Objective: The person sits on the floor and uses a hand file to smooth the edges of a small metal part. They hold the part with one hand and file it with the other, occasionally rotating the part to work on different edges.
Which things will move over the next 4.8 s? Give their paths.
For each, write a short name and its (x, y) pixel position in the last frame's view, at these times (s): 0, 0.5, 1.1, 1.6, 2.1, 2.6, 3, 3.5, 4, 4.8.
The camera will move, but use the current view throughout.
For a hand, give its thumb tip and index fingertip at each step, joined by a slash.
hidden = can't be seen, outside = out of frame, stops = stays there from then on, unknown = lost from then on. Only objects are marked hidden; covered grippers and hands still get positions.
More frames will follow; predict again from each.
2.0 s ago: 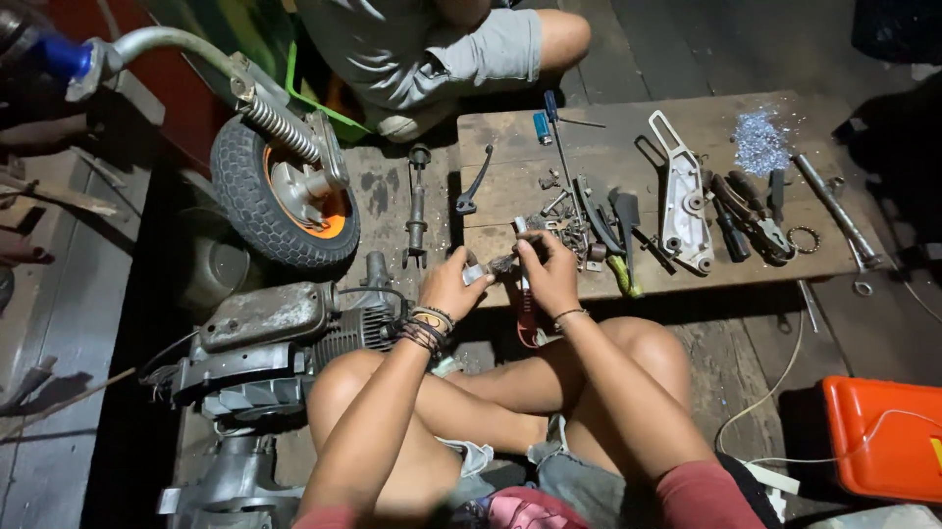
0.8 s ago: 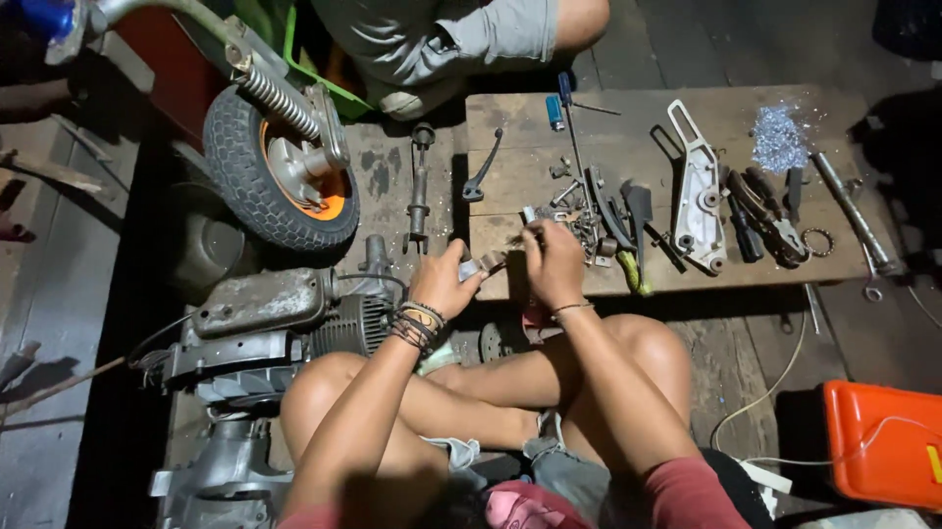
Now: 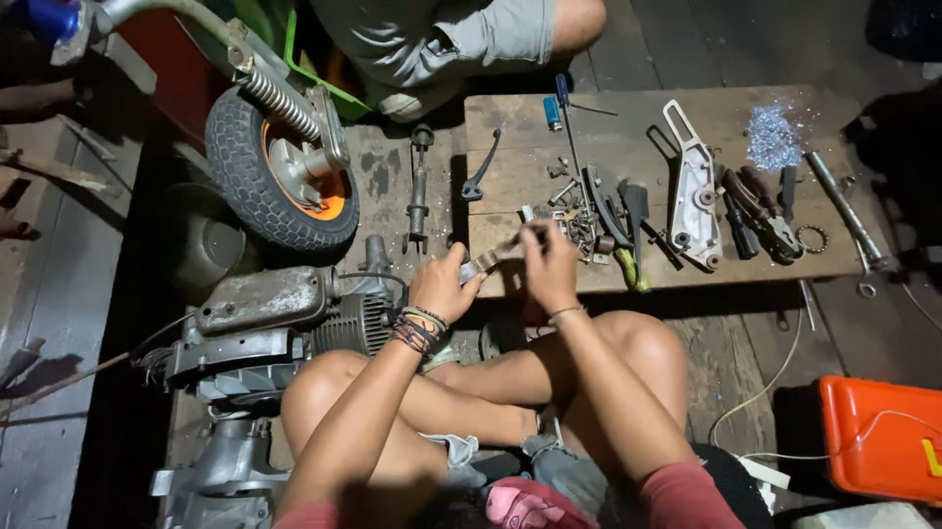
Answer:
small flat hand file: (509, 244) (518, 243) (519, 234) (498, 253) (493, 258) (505, 248) (495, 260) (513, 241) (494, 260) (509, 243)
right hand: (525, 234)/(522, 231) (525, 228)/(526, 225) (527, 227)/(528, 224) (515, 232)/(513, 232) (506, 238)/(507, 235) (520, 234)/(517, 233) (507, 243)/(507, 240) (526, 230)/(527, 227) (508, 240)/(509, 235) (526, 232)/(522, 232)

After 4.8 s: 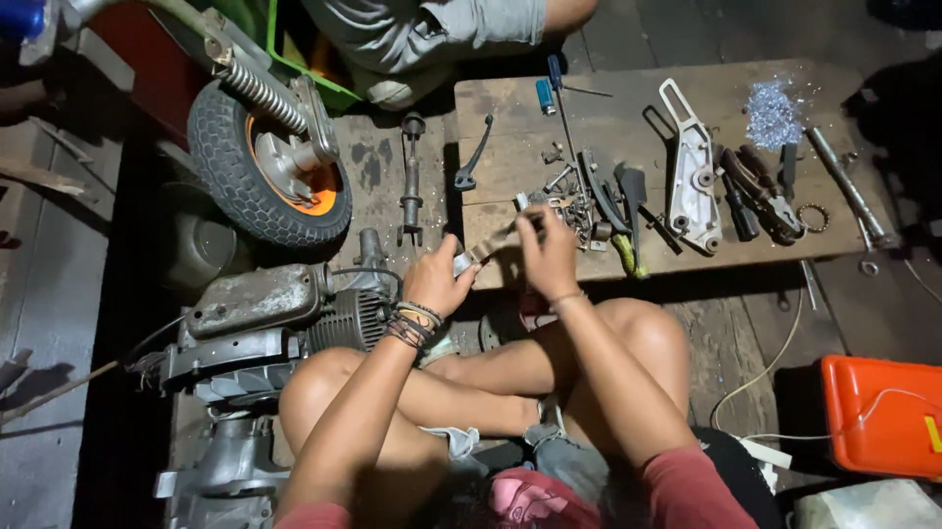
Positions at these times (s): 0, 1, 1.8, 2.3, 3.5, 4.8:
right hand: (520, 221)/(517, 221) (507, 230)/(509, 226) (520, 221)/(520, 218) (518, 224)/(518, 220) (501, 241)/(500, 236) (502, 233)/(505, 232)

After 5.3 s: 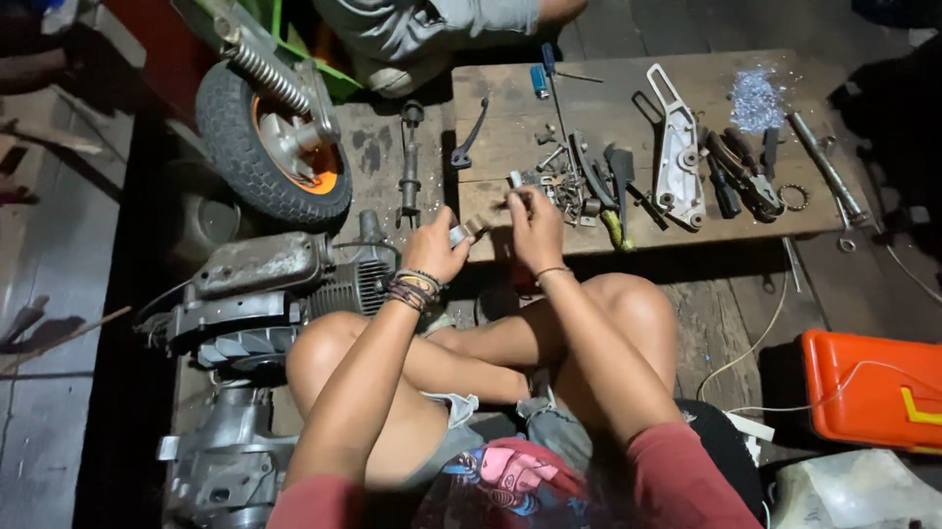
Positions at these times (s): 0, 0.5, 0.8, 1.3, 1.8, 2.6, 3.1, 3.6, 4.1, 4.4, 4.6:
small flat hand file: (503, 204) (482, 222) (481, 225) (495, 203) (486, 221) (491, 217) (491, 216) (492, 213) (486, 220) (499, 213) (493, 211)
right hand: (513, 196)/(510, 193) (483, 223)/(483, 218) (483, 216)/(482, 213) (502, 201)/(497, 200) (489, 214)/(487, 212) (504, 204)/(500, 202) (494, 214)/(494, 212) (508, 203)/(504, 202) (495, 219)/(491, 215) (505, 209)/(502, 204) (506, 206)/(501, 201)

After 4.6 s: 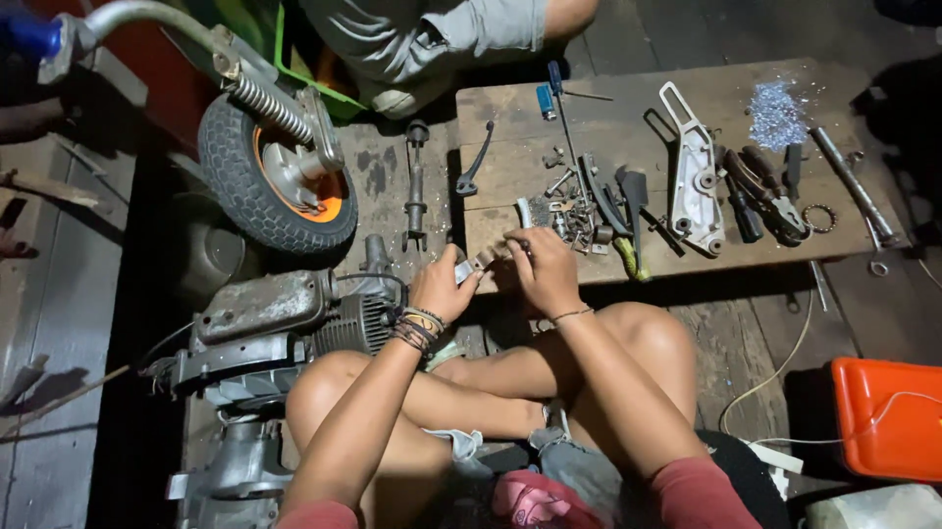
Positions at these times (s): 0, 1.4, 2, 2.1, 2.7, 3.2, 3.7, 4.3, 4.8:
right hand: (512, 244)/(507, 239) (495, 259)/(487, 246) (510, 245)/(502, 231) (506, 252)/(500, 235) (510, 246)/(507, 235) (517, 242)/(509, 232) (503, 249)/(499, 240) (502, 241)/(503, 239) (503, 236)/(501, 231)

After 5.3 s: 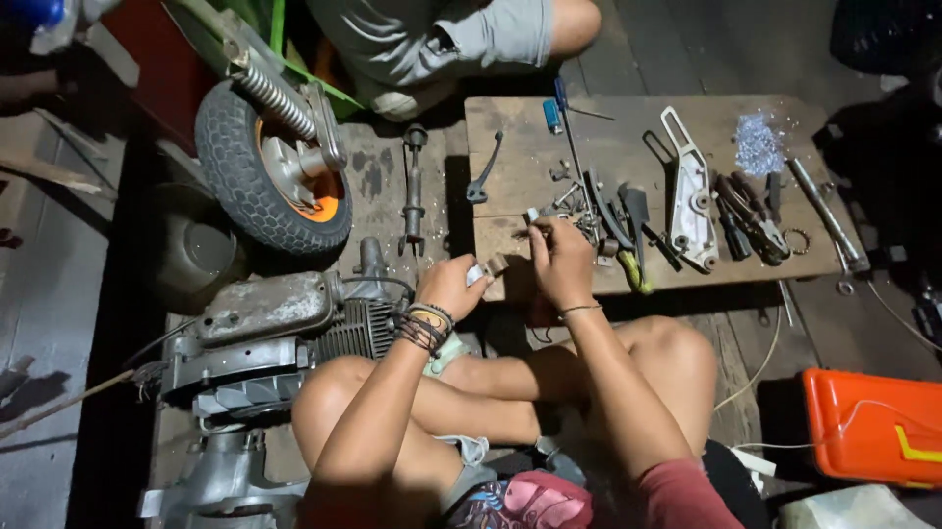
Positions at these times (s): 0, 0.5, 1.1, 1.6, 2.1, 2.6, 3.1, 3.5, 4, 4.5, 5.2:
small flat hand file: (523, 232) (506, 256) (506, 259) (506, 257) (508, 262) (515, 263) (514, 262) (509, 272) (525, 255) (510, 272) (509, 263)
right hand: (531, 229)/(531, 225) (510, 247)/(515, 242) (526, 244)/(524, 242) (513, 251)/(514, 246) (527, 250)/(525, 247) (523, 257)/(520, 251) (523, 259)/(524, 256) (515, 269)/(516, 265) (537, 253)/(537, 251) (514, 270)/(514, 268) (521, 261)/(520, 259)

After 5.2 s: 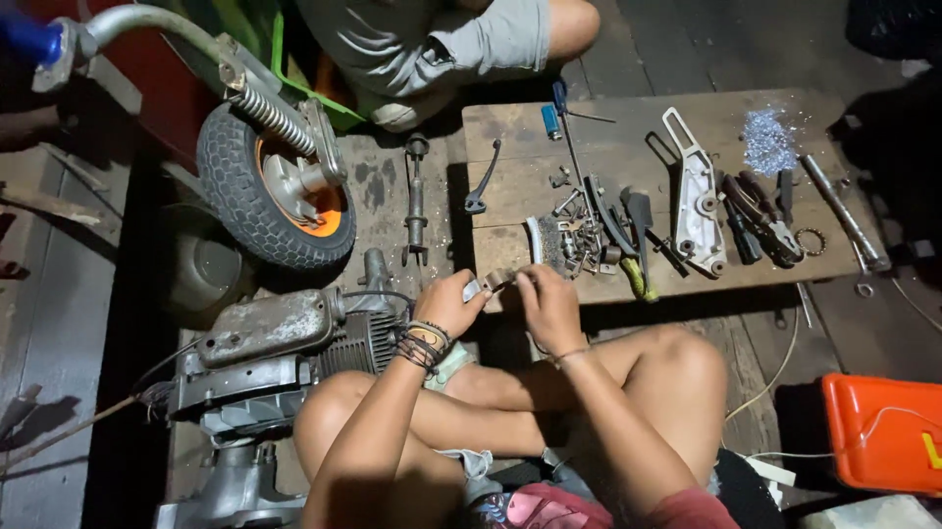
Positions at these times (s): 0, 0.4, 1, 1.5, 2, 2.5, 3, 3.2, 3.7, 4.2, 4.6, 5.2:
right hand: (518, 275)/(518, 273) (523, 271)/(517, 271) (517, 273)/(513, 274) (536, 264)/(529, 262) (523, 269)/(522, 266) (526, 266)/(522, 265) (516, 275)/(514, 275) (537, 267)/(534, 265) (536, 268)/(530, 268) (514, 264)/(512, 262) (520, 269)/(518, 263) (532, 268)/(528, 262)

